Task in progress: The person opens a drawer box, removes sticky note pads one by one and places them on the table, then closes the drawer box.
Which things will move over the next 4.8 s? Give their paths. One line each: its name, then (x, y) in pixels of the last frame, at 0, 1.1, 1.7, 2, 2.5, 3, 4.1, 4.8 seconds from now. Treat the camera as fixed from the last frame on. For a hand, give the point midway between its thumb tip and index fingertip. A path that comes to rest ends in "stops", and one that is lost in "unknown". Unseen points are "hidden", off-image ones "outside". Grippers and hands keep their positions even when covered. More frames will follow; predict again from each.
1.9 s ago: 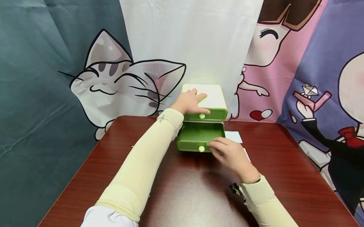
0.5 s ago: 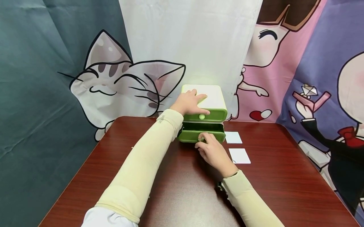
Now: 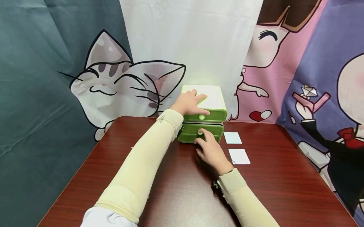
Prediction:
green plastic drawer with round knob: (193, 140) (193, 140) (193, 140) (193, 140) (200, 138) (200, 138) (200, 143) (200, 143)
right hand: (196, 147) (196, 146) (201, 138) (197, 142) (196, 141) (197, 142) (199, 151) (198, 150)

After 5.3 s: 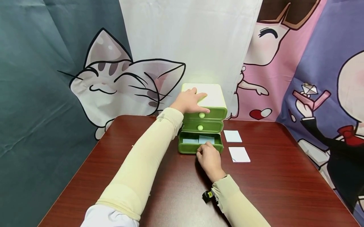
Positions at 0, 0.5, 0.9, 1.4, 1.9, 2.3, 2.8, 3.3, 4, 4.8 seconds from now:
light blue sticky note pad: (206, 140) (206, 140) (206, 140) (206, 140) (204, 144) (204, 143) (206, 140) (208, 137) (227, 132) (253, 137)
right hand: (198, 153) (199, 157) (200, 158) (206, 142) (204, 147) (209, 144) (208, 146) (211, 140) (232, 130) (255, 140)

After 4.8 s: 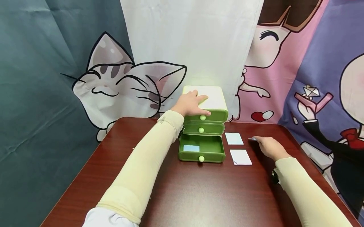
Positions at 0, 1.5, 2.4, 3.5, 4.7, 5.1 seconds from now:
right hand: (256, 142) (252, 142) (252, 142) (230, 123) (193, 152) (196, 149)

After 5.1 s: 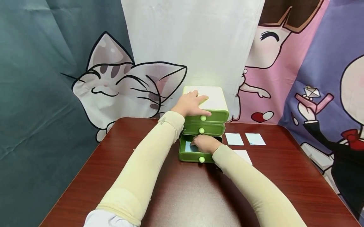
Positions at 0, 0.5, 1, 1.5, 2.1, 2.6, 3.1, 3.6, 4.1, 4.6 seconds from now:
light blue sticky note pad: (192, 147) (193, 144) (195, 144) (202, 141) (232, 140) (257, 148) (260, 152) (263, 156) stops
right hand: (196, 149) (199, 148) (200, 147) (205, 142) (237, 141) (261, 149) (265, 155) (264, 162) (265, 162) (260, 155)

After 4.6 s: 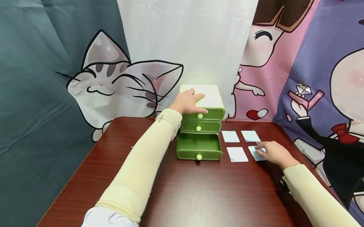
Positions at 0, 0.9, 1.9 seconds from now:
right hand: (256, 151) (207, 151) (203, 152)

